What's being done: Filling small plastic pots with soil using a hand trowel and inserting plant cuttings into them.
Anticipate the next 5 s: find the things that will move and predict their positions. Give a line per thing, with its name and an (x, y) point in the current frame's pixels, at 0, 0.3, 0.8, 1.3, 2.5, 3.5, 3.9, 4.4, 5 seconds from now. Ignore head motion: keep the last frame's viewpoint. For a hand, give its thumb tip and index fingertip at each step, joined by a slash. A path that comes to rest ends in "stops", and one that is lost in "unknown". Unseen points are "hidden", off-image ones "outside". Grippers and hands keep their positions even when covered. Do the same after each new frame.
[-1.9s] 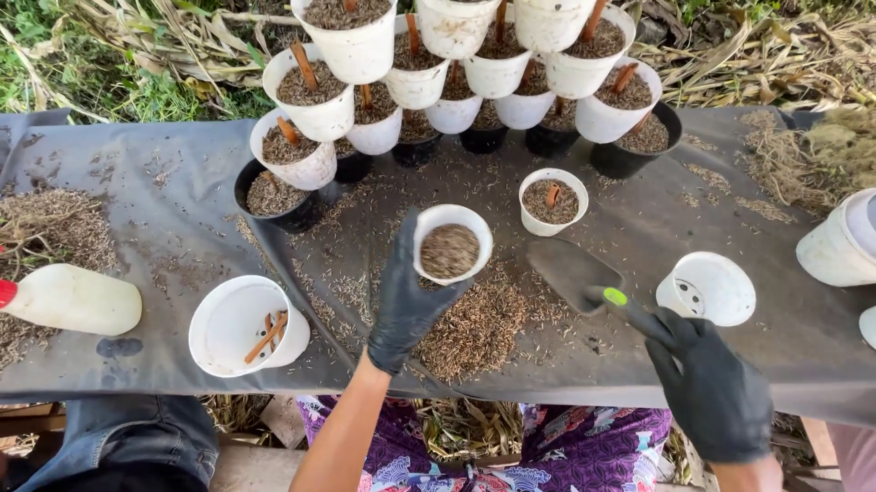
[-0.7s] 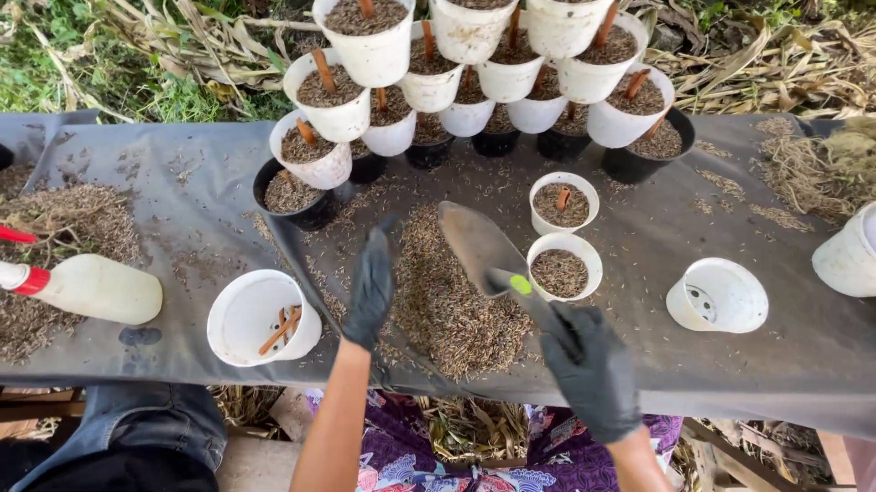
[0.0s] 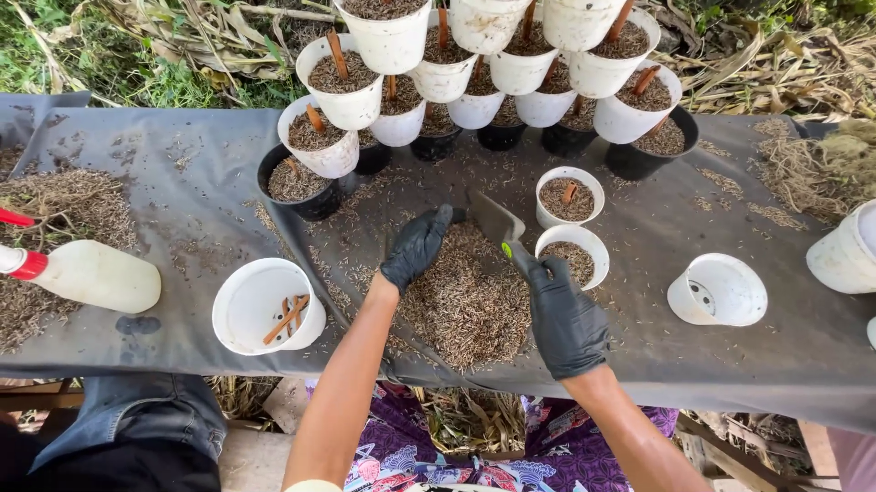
hand trowel with black and green handle: (509, 243) (495, 254) (478, 259) (496, 268) (618, 263) (675, 262) (688, 257) (656, 258) (614, 259)
left hand: (450, 201)/(459, 217) (421, 209)/(444, 209) (436, 194)/(437, 182) (424, 205)/(453, 173) (422, 235)/(425, 223) (550, 288)/(552, 229) (556, 284)/(560, 235) (488, 267)/(474, 229) (470, 302)/(446, 254)
right hand: (539, 287)/(535, 262) (526, 295)/(529, 272) (503, 302)/(506, 271) (523, 310)/(527, 281) (690, 314)/(681, 282) (767, 278)/(751, 245) (786, 265)/(765, 246) unknown

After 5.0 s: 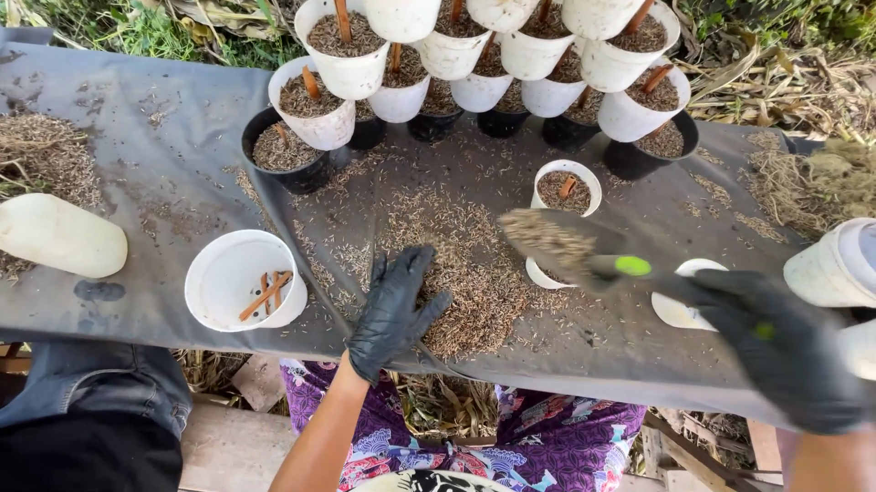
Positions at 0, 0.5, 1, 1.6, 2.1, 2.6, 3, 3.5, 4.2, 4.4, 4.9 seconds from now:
small white pot filled with soil: (552, 269) (552, 269) (552, 269) (552, 269) (563, 254) (556, 263) (559, 259) (561, 252) stops
hand trowel with black and green handle: (616, 262) (534, 253) (548, 264) (529, 259) (528, 229) stops
left hand: (459, 294)/(437, 242) (434, 290)/(414, 242) (484, 327)/(451, 256) (478, 317)/(458, 257) (526, 311)/(526, 252) (518, 304)/(519, 255) (521, 310)/(525, 260) (552, 305)/(556, 256) (551, 301)/(546, 259) (556, 300)/(550, 256) (572, 280)/(562, 243)
right hand: (702, 308)/(701, 279) (579, 298)/(593, 276) (561, 317)/(568, 302) (509, 324)/(507, 305) (566, 290)/(575, 276) (566, 295)/(572, 290) (569, 293)/(569, 285) (567, 288)/(580, 267) (552, 297)/(561, 262) stops

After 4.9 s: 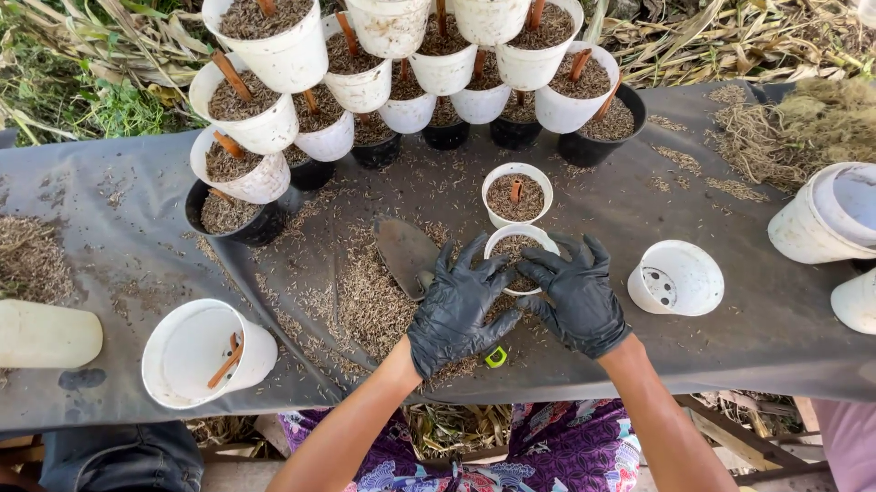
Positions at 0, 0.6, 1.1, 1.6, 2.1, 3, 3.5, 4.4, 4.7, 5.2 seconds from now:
long orange-brown plant cutting: (224, 366) (224, 366) (224, 366) (224, 366) (224, 366) (224, 366) (224, 366) (224, 366) (213, 362) (192, 355)
left hand: (524, 295)/(513, 256) (538, 303)/(517, 241) (434, 269)/(462, 234) (523, 310)/(525, 264) (523, 309)/(518, 256) (529, 304)/(527, 256) (525, 302)/(528, 250) (264, 371)/(229, 346) (270, 368)/(254, 349) (219, 355)/(228, 341)
right hand: (516, 306)/(521, 267) (522, 299)/(526, 264) (526, 300)/(526, 265) (518, 298)/(521, 260) (515, 299)/(521, 256) (515, 302)/(522, 253) (522, 302)/(529, 270) (568, 334)/(575, 328) (566, 330)/(573, 325) (563, 327)/(576, 319)

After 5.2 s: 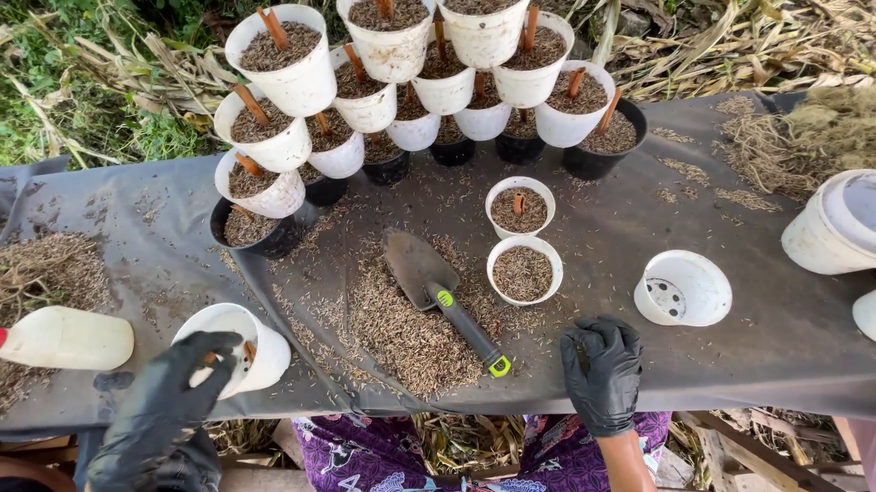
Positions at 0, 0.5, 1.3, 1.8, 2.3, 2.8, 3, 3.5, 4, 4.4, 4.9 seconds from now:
long orange-brown plant cutting: (211, 358) (356, 290) (511, 282) (579, 278) (547, 269) (536, 268) (537, 269) (536, 265) hidden hidden hidden
left hand: (235, 359)/(245, 346) (330, 300)/(334, 273) (528, 323)/(535, 306) (521, 302)/(501, 250) (534, 300)/(505, 255) stops
right hand: (567, 336)/(580, 327) (567, 335)/(576, 335) (515, 326)/(519, 317) (565, 278)/(567, 274) (533, 264)/(535, 260) (526, 266)/(530, 264) stops

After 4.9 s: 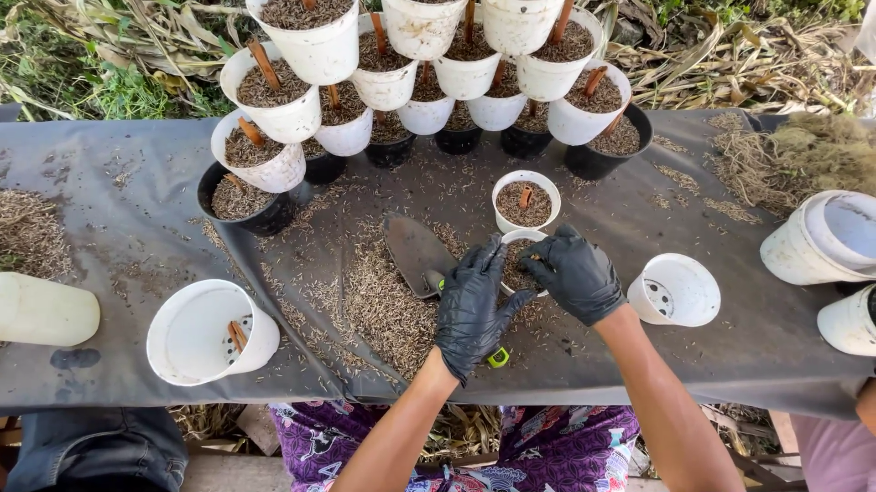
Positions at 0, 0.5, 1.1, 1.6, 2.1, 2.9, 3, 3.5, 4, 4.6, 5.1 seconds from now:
left hand: (538, 292)/(506, 246) (538, 308)/(520, 272) (536, 318)/(522, 275) (534, 310)/(524, 252) (525, 308)/(513, 264) (431, 257)/(487, 256) (420, 276)/(487, 256) (441, 246)/(486, 223) (495, 312)/(506, 261) (532, 306)/(534, 242) (532, 300)/(505, 256)
right hand: (526, 261)/(530, 258) (550, 279)/(564, 254) (534, 304)/(541, 270) (530, 304)/(538, 258) (529, 318)/(537, 267) (521, 318)/(523, 280) (522, 315)/(524, 279) (528, 310)/(536, 277) (527, 310)/(538, 277) (522, 309)/(527, 260) (532, 310)/(540, 268)

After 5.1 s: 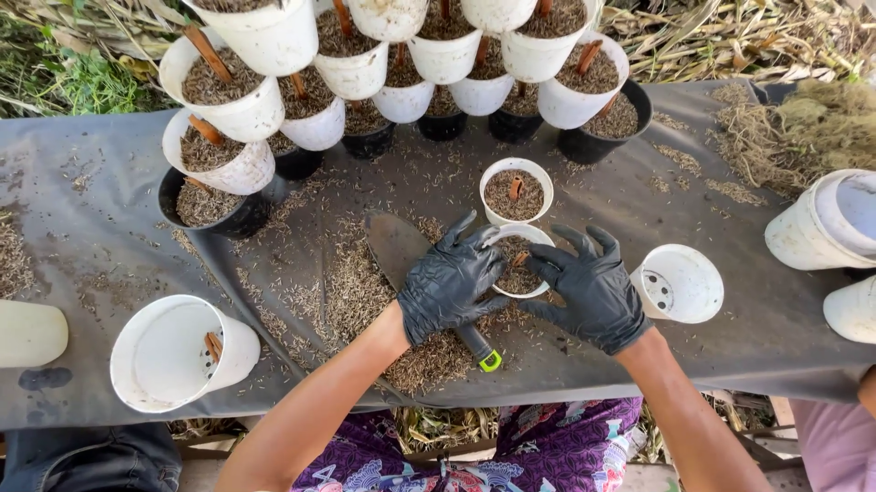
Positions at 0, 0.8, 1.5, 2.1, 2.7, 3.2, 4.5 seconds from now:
left hand: (522, 300)/(493, 252) (514, 292)/(496, 257) (516, 302)/(500, 285) (510, 300)/(485, 285) (509, 307)/(491, 281) (512, 314)/(500, 272) (512, 310)/(516, 244)
right hand: (522, 308)/(531, 262) (523, 296)/(532, 285) (518, 300)/(523, 280) (517, 298)/(525, 281) (516, 301)/(521, 283) (518, 304)/(522, 276) (518, 303)/(518, 252)

